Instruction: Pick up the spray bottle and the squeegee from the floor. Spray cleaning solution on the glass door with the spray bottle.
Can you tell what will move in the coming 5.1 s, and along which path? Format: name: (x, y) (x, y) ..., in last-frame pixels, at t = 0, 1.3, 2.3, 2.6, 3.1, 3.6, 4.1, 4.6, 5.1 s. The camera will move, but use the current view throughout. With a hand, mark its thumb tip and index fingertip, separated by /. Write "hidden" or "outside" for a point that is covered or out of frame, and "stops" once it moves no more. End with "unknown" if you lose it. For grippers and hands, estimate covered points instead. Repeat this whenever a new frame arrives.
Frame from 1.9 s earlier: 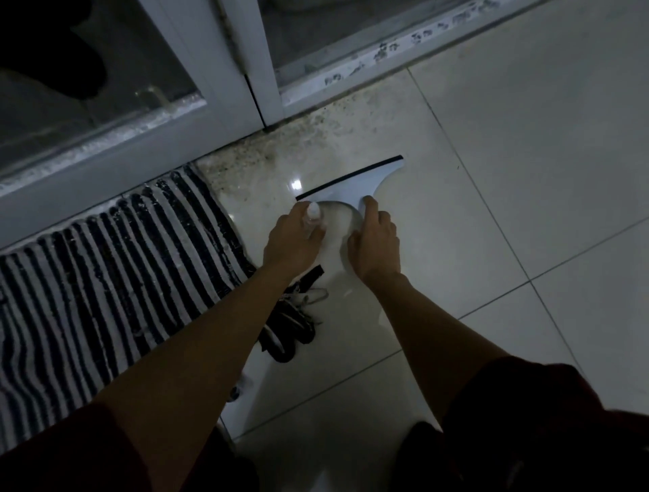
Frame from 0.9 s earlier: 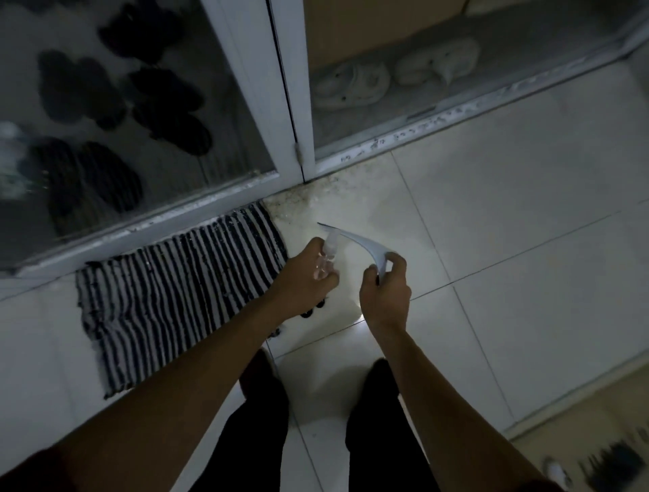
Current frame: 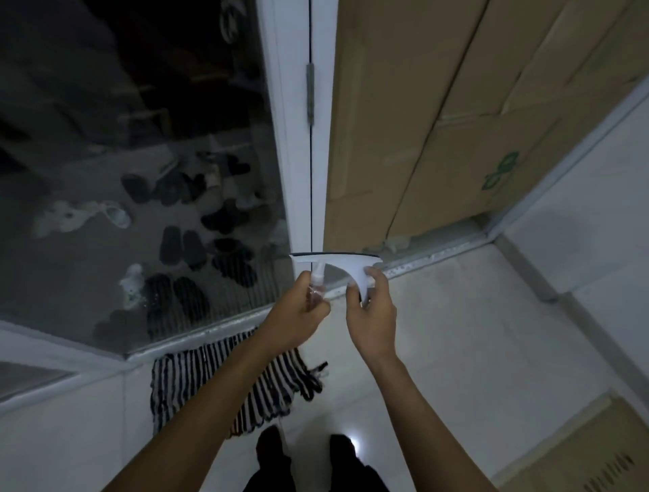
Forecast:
white squeegee with black blade: (354, 268) outside outside outside outside outside outside outside outside
right hand: (354, 284)/(361, 271) outside outside outside outside outside outside outside outside

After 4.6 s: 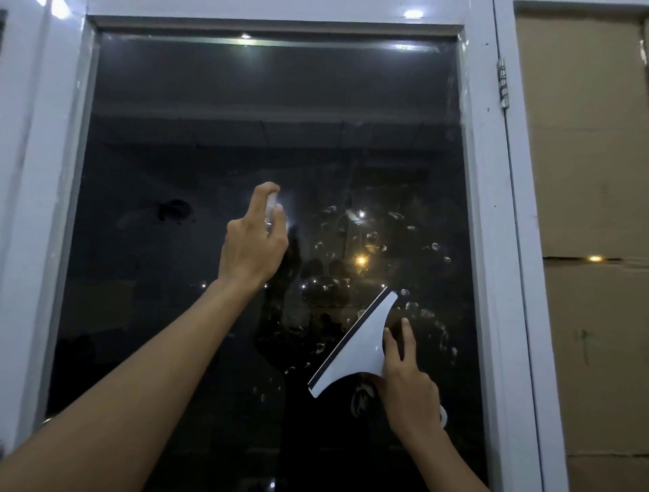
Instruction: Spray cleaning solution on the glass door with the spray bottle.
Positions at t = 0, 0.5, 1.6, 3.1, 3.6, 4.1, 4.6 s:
small clear spray bottle: (270, 213) (353, 208) (336, 225) (300, 279) (367, 297) (334, 319) (356, 313)
white squeegee with black blade: (366, 352) (458, 372) (464, 378) (464, 391) (473, 399) (476, 399) (479, 401)
left hand: (277, 206)/(280, 188) (360, 204)/(361, 181) (342, 224)/(339, 203) (307, 275)/(301, 252) (371, 291)/(367, 272) (342, 311)/(337, 298) (364, 308)/(360, 284)
right hand: (370, 380)/(386, 333) (460, 404)/(482, 352) (468, 407)/(497, 347) (484, 426)/(490, 363) (504, 424)/(496, 363) (502, 420)/(497, 361) (509, 418)/(502, 376)

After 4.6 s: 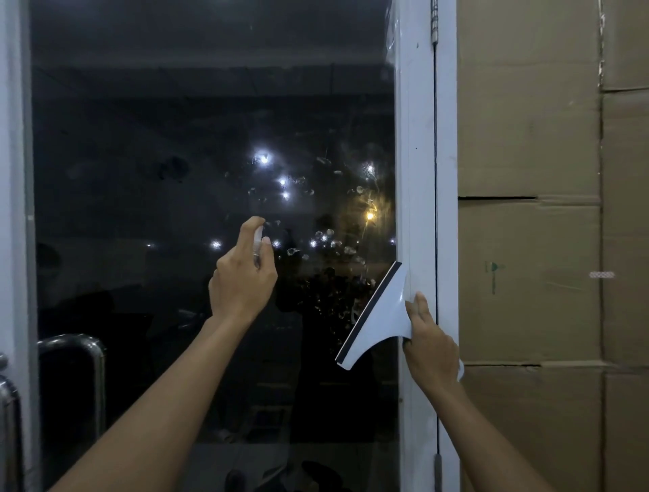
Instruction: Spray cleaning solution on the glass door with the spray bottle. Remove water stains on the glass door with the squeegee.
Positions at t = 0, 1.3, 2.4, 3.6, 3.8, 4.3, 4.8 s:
small clear spray bottle: (258, 246) (116, 183) (134, 195) stops
white squeegee with black blade: (386, 322) (191, 196) (161, 182) (175, 171) (213, 176) (217, 175) (207, 175)
left hand: (264, 241)/(262, 221) (128, 186)/(120, 200) (141, 185)/(139, 203) (149, 189)/(141, 203) (156, 188)/(141, 204) stops
right hand: (408, 335)/(408, 302) (161, 222)/(211, 191) (145, 165)/(164, 178) (158, 148)/(178, 165) (195, 153)/(218, 172) (199, 151)/(221, 171) (189, 154)/(214, 168)

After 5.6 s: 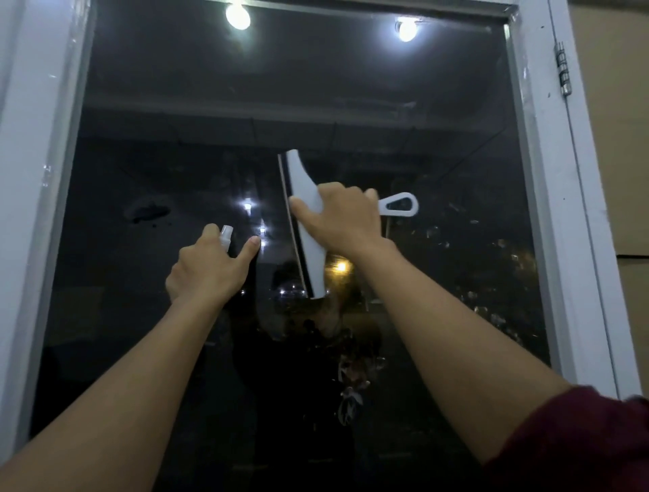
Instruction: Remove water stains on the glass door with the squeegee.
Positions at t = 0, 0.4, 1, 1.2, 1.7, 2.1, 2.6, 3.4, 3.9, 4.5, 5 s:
small clear spray bottle: (225, 239) (244, 228) (337, 223) (337, 223) (335, 223) (336, 225) stops
white squeegee with black blade: (314, 219) (329, 220) (436, 220) (460, 226) (407, 202) (447, 220) (461, 271) (469, 221) (489, 309) (461, 227) (485, 326)
left hand: (254, 234)/(220, 248) (264, 230)/(239, 243) (354, 225)/(326, 222) (354, 228)/(327, 220) stops
right hand: (293, 192)/(318, 212) (308, 195)/(336, 207) (419, 193)/(441, 209) (449, 194)/(466, 214) (394, 175)/(413, 189) (451, 190)/(464, 207) (480, 243)/(482, 266) (446, 216)/(487, 197) (466, 307)/(510, 286) (435, 217)/(458, 213) (458, 323)/(489, 305)

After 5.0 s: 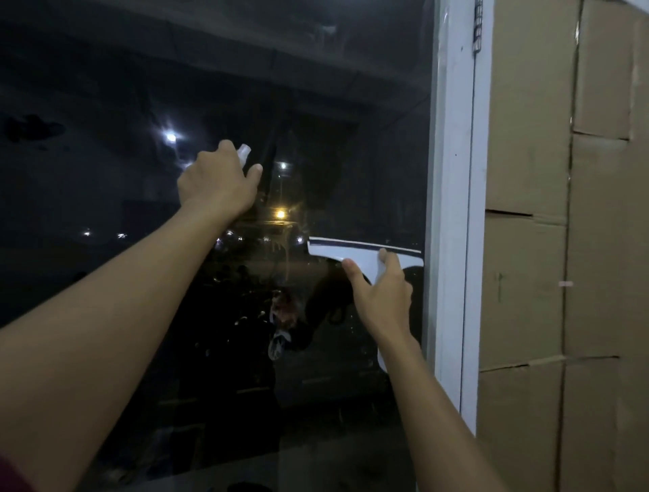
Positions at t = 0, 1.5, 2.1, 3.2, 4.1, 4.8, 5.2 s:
small clear spray bottle: (241, 157) (178, 153) (57, 208) (80, 238) (55, 260) (57, 263) (64, 261)
white squeegee with black blade: (370, 263) (349, 235) (135, 241) (181, 257) (223, 271) (157, 275) (258, 264)
left hand: (258, 163)/(228, 155) (199, 164)/(178, 169) (87, 221)/(58, 225) (101, 254)/(76, 246) (84, 284)/(54, 271) (79, 284)/(58, 269) (83, 284)/(61, 270)
right hand: (347, 259)/(378, 245) (322, 234)/(365, 207) (106, 260)/(113, 191) (159, 265)/(172, 207) (206, 274)/(221, 227) (133, 269)/(153, 226) (243, 255)/(259, 214)

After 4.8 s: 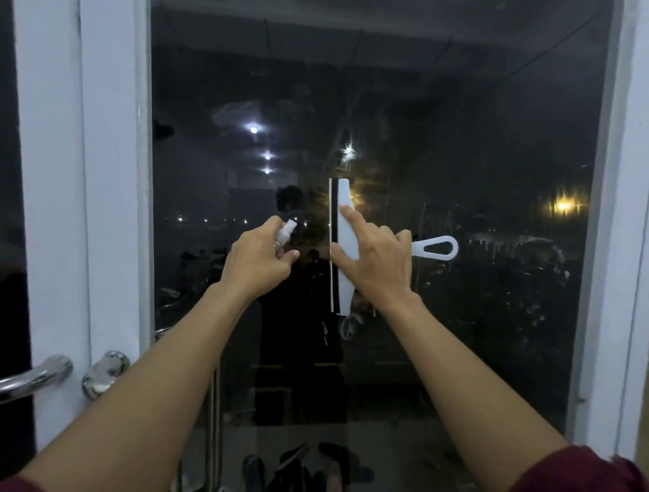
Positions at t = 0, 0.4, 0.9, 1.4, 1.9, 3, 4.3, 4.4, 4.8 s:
small clear spray bottle: (283, 235) (286, 234) (289, 235) (299, 233) (304, 229) (358, 206) (385, 217) stops
white squeegee with black blade: (354, 246) (437, 239) (341, 206) (425, 230) (346, 193) (446, 193) (450, 185) (440, 187) (503, 231)
left hand: (296, 252)/(284, 240) (297, 252)/(285, 241) (296, 252)/(285, 234) (302, 246)/(293, 232) (303, 249)/(296, 226) (364, 226)/(356, 175) (401, 236)/(395, 171) stops
right hand: (336, 241)/(350, 206) (422, 231)/(440, 194) (329, 199)/(327, 162) (416, 214)/(427, 186) (337, 181)/(336, 151) (437, 179)/(442, 146) (443, 164)/(444, 139) (433, 169)/(432, 146) (498, 210)/(503, 188)

